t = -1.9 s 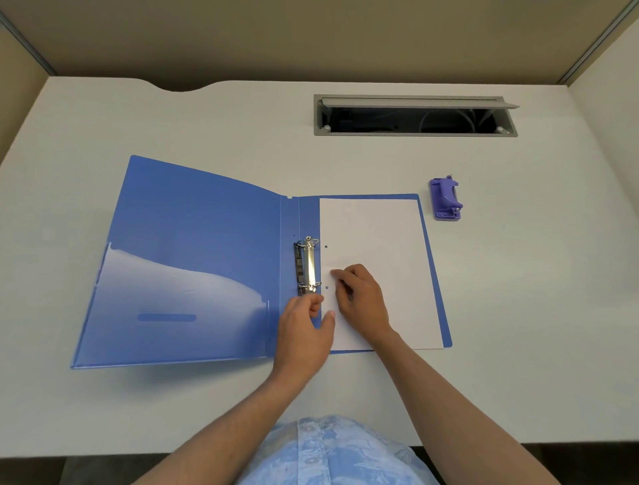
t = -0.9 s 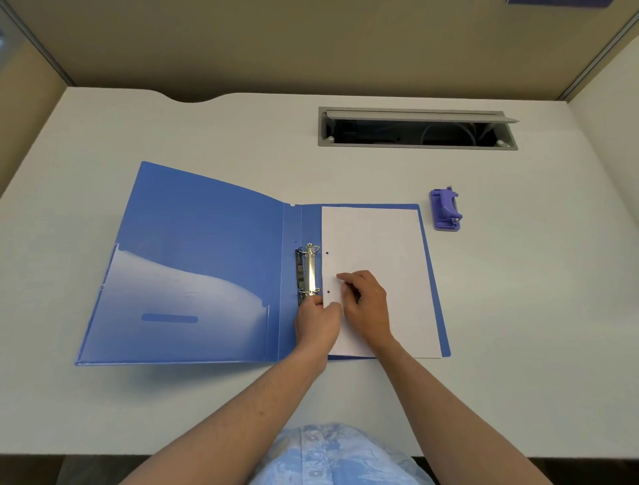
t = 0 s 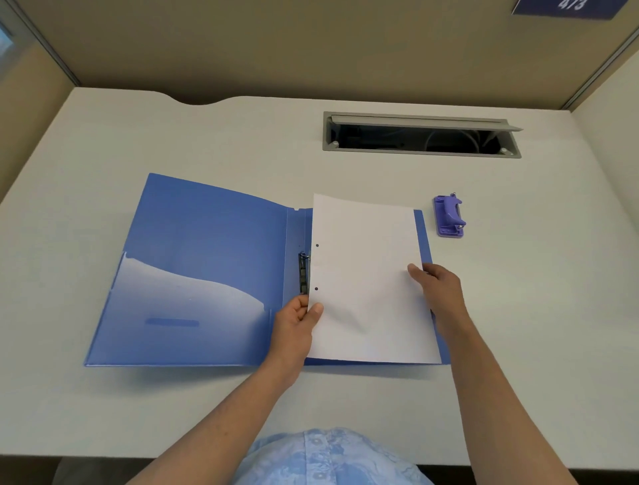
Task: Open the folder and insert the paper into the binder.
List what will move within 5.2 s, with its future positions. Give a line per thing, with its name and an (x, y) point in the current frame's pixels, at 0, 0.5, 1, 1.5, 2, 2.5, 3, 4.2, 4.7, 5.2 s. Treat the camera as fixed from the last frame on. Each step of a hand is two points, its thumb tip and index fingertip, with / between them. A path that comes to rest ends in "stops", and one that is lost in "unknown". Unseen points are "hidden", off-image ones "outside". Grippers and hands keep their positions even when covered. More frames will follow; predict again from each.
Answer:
black plastic paper retainer bar: (303, 277) (303, 277) (303, 277) (303, 277) (303, 277) (303, 277) (303, 277) (282, 266) (318, 269) (320, 267)
left hand: (320, 304)/(323, 307) (317, 302)/(316, 319) (319, 282)/(313, 244) (320, 292)/(314, 247) (315, 291)/(315, 260) (314, 293)/(308, 298) (318, 301)/(310, 305) (281, 286)/(278, 266) (313, 289)/(315, 273) (310, 280)/(304, 264)
right hand: (409, 266)/(414, 267) (408, 284)/(410, 284) (408, 272)/(409, 273) (410, 274)/(411, 273) (414, 274)/(411, 271) (414, 278)/(409, 273) (416, 277)/(411, 274) (386, 267)/(390, 253) (313, 267)/(315, 273) (323, 264)/(317, 275)

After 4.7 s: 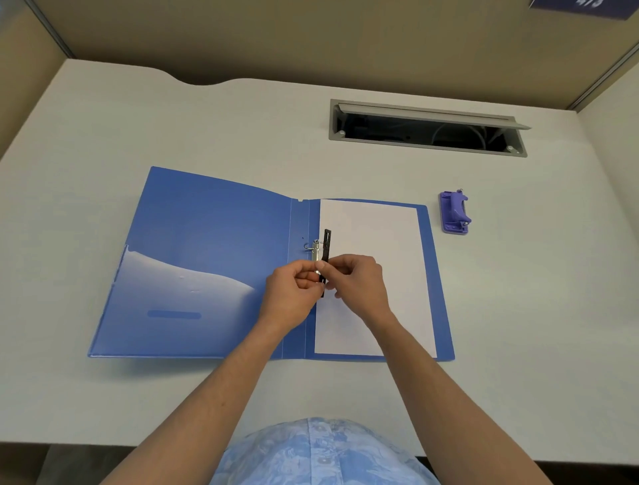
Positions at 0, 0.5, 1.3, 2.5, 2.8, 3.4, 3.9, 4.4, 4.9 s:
left hand: (319, 282)/(321, 266) (316, 272)/(310, 256) (325, 286)/(319, 272) (326, 293)/(321, 274) (326, 295)/(320, 277) (326, 293)/(320, 289) (324, 291)/(321, 287) (319, 298)/(319, 280) (314, 293)/(311, 282)

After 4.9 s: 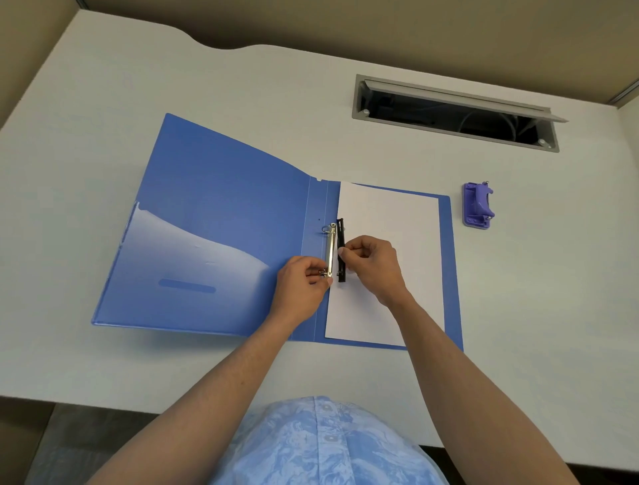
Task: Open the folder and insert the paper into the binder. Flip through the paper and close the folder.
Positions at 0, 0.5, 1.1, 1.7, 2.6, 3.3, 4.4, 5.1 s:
blue ring binder: (294, 255) (294, 255) (294, 255) (294, 255) (293, 257) (293, 256) (304, 249) (307, 248)
stack of white punched paper: (387, 264) (387, 264) (387, 264) (387, 264) (387, 264) (387, 264) (387, 264) (397, 255)
left hand: (327, 277)/(325, 266) (332, 272)/(327, 267) (333, 272)/(328, 267) (339, 272)/(328, 266) (347, 267)/(317, 278) (339, 266)/(319, 282) (352, 282)/(334, 257) (351, 287)/(345, 255)
right hand: (343, 250)/(343, 252) (344, 250)/(345, 253) (343, 250)/(344, 254) (349, 257)/(347, 260) (345, 252)/(344, 230) (343, 254)/(341, 233) (399, 318)/(433, 302) (391, 313)/(437, 290)

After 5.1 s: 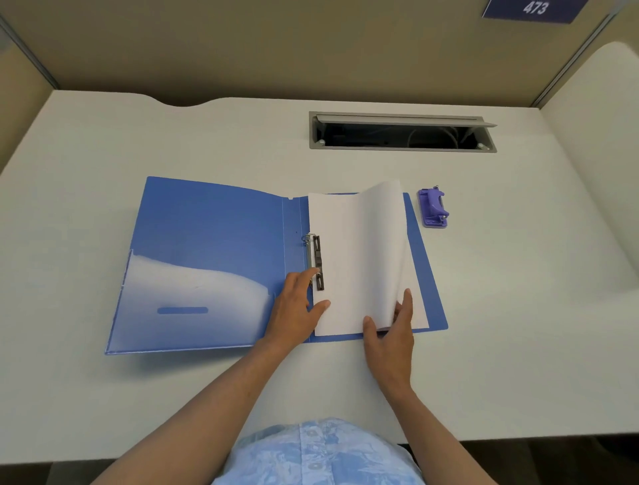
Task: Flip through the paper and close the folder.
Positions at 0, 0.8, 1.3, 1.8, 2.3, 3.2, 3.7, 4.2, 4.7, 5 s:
stack of white punched paper: (361, 261) (330, 259) (323, 261) stops
left hand: (327, 299)/(317, 270) (277, 231)/(266, 229) (240, 259)/(226, 239) (232, 262)/(206, 214) (229, 262)/(243, 239) (229, 253)/(245, 242) (230, 257)/(244, 244) (229, 218)/(247, 242) (242, 246)/(237, 259) (235, 245)/(235, 250)
right hand: (368, 317)/(406, 288) (311, 332)/(308, 290) (377, 309)/(415, 293) (378, 308)/(417, 292) (367, 302)/(410, 271) (422, 292)/(452, 283) (422, 294)/(426, 299) (314, 292)/(317, 293) (270, 308)/(278, 298) (392, 293)/(424, 284)

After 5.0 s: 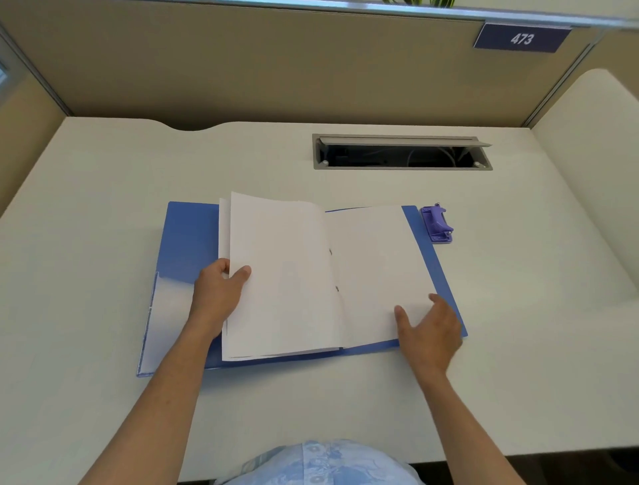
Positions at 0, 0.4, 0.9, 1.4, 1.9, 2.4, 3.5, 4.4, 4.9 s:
blue ring binder: (302, 284) (302, 284) (302, 284) (302, 284) (302, 284) (302, 284) (309, 281) (334, 276) (339, 258)
stack of white punched paper: (332, 278) (331, 280) (328, 278) (284, 276) (277, 277) (284, 266) (379, 270) (376, 274) (376, 274)
left hand: (247, 265)/(247, 269) (236, 267)/(237, 273) (232, 271)/(223, 244) (232, 270)/(241, 255) (239, 248)/(238, 254) (248, 237)/(239, 218) (185, 263)/(168, 247) (271, 201)/(275, 175) (330, 270)/(316, 236)
right hand: (400, 308)/(431, 300) (402, 314)/(450, 301) (415, 299)/(431, 287) (307, 304)/(320, 268) (251, 362)/(251, 318) (318, 328)/(312, 294) (385, 316)/(395, 309) (425, 302)/(445, 296) (418, 285)/(412, 293)

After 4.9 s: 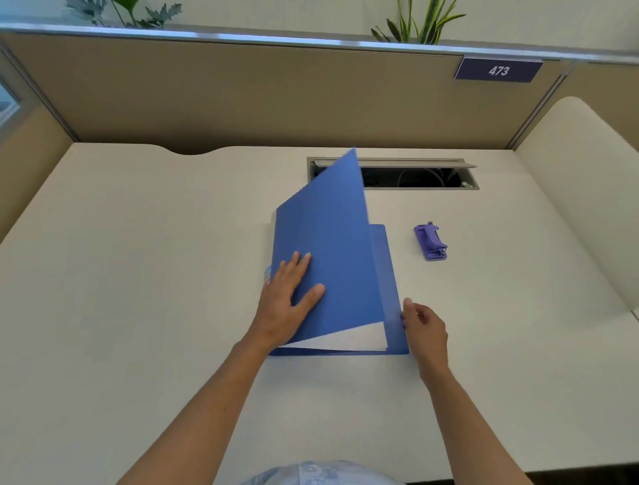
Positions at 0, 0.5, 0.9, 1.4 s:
blue ring binder: (332, 275) (326, 286) (311, 282) (311, 279)
left hand: (321, 286)/(308, 254) (316, 319)/(299, 290) (298, 317)/(281, 290) (297, 300)/(283, 269)
right hand: (409, 301)/(403, 309) (379, 314)/(385, 301) (360, 319)/(365, 312) (340, 278)/(352, 256)

